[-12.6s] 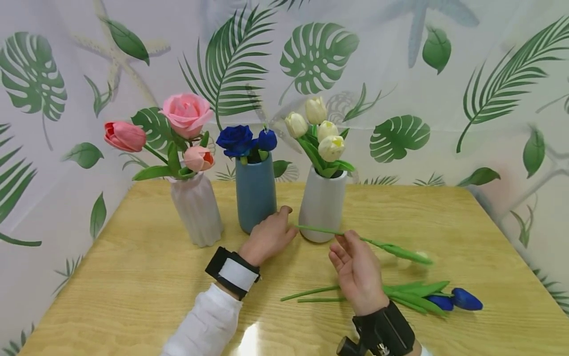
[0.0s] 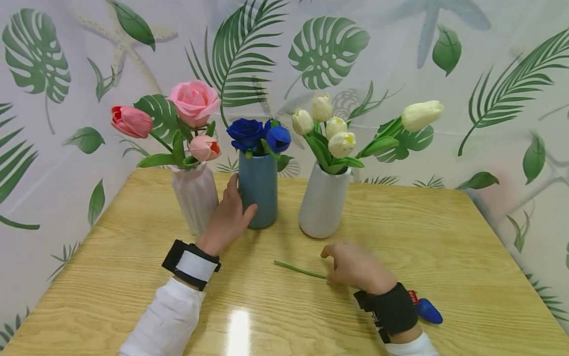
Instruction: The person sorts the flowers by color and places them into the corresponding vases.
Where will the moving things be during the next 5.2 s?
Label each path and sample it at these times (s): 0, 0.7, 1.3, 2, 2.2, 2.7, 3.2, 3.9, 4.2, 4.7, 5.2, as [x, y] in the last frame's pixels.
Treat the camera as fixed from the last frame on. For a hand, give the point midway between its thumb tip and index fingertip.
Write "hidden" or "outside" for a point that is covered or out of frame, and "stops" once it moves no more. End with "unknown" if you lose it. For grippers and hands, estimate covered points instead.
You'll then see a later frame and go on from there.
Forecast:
blue tulip: [360, 285] [362, 273] [341, 229] [341, 233] [350, 232] [403, 226] [378, 203] [294, 116] [311, 128] [307, 120] [265, 127]
right hand: [329, 261] [331, 246] [335, 225] [336, 227] [339, 222] [362, 208] [331, 174] [282, 159] [283, 158] [285, 149] [270, 160]

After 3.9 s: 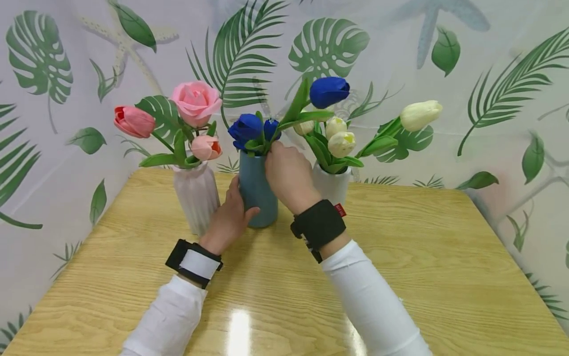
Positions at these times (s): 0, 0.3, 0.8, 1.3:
blue tulip: [293, 116] [314, 127] [311, 119] [270, 127]
right hand: [282, 159] [283, 158] [285, 149] [270, 160]

